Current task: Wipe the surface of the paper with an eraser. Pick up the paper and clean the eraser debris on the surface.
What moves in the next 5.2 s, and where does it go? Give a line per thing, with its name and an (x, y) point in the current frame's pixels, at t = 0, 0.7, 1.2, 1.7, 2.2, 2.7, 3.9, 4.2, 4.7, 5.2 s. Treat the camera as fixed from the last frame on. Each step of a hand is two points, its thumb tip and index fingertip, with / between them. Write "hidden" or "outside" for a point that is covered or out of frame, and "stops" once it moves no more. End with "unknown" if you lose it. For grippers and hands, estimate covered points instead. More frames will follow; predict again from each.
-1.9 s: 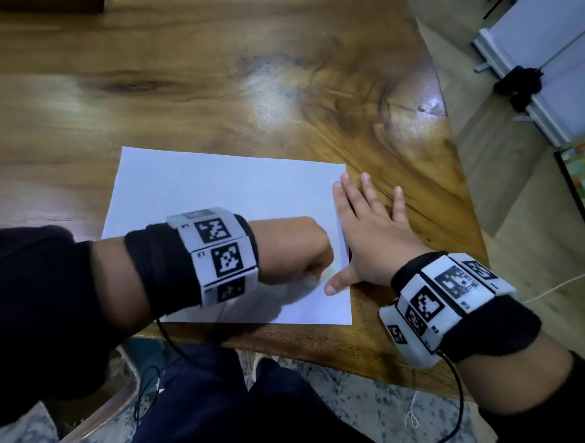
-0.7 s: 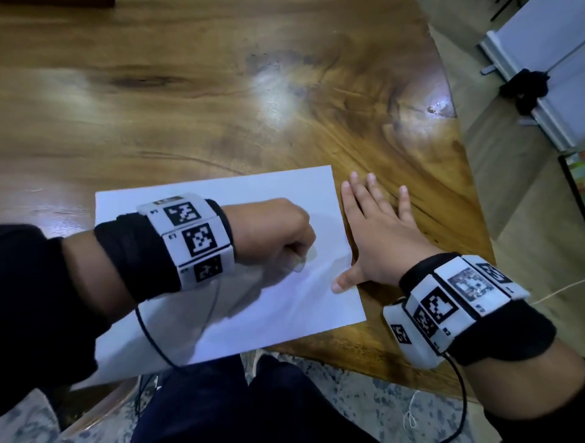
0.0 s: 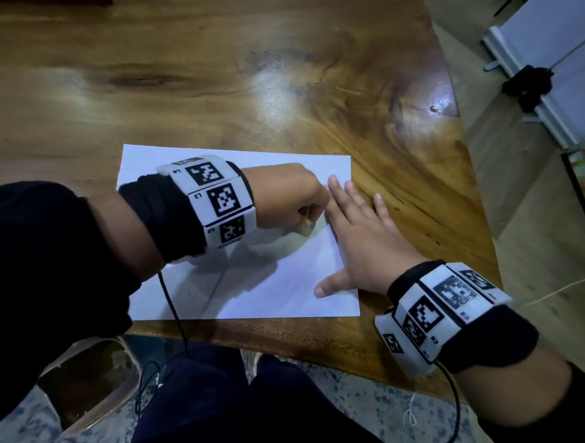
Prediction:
small white eraser: (308, 227) hidden hidden hidden (313, 193) hidden (300, 229) (263, 195) (247, 125) (244, 125)
left hand: (310, 225)/(312, 220) (305, 256)/(301, 260) (279, 277)/(279, 276) (290, 276)/(283, 284) (315, 188)/(318, 176) (308, 211)/(306, 213) (299, 225)/(296, 225) (260, 191)/(264, 187) (229, 105)/(244, 96) (137, 271)/(145, 259)
right hand: (307, 296)/(322, 184) (308, 298)/(324, 185) (309, 299)/(324, 187) (308, 297)/(325, 187) (307, 299)/(338, 180) (306, 299)/(338, 181) (307, 300)/(339, 181) (310, 298)/(339, 180) (313, 197)/(335, 146) (326, 192)/(341, 171)

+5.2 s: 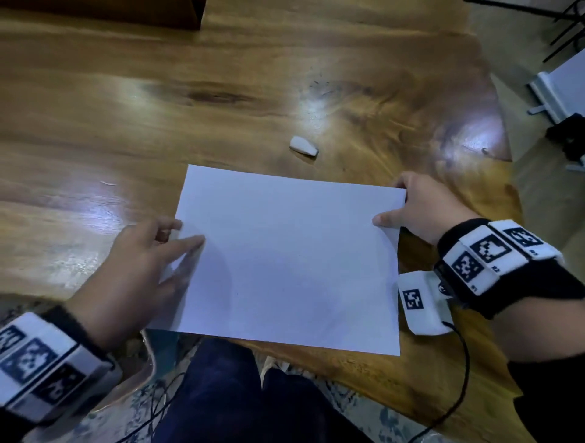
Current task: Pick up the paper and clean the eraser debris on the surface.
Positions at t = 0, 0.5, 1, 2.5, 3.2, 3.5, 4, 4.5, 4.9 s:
white sheet of paper: (285, 257) (291, 267) (273, 305) outside outside outside outside outside outside
left hand: (196, 268)/(199, 258) (166, 315)/(140, 298) (133, 395)/(151, 316) outside outside outside outside outside outside
right hand: (372, 219)/(390, 200) (389, 212)/(384, 211) (373, 226)/(367, 228) outside (113, 375)/(94, 370) (107, 379)/(94, 371) outside (99, 411)/(89, 394) (103, 402)/(94, 386)

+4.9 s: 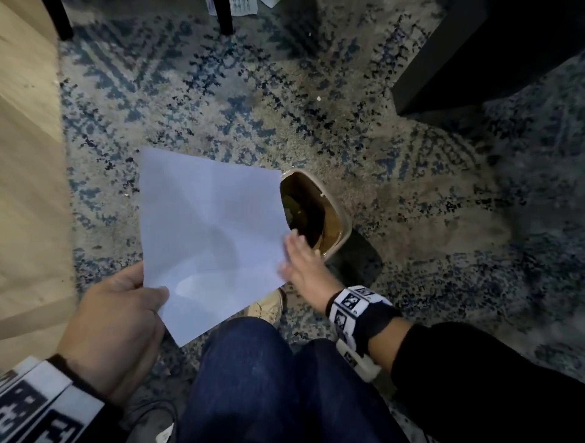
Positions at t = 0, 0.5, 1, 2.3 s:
left hand: (175, 285)/(197, 255) (175, 294)/(198, 271) (167, 283)/(187, 260) (165, 282)/(194, 265)
right hand: (278, 263)/(284, 234) (268, 247)/(277, 216) (247, 248)/(253, 208) (246, 246)/(255, 203)

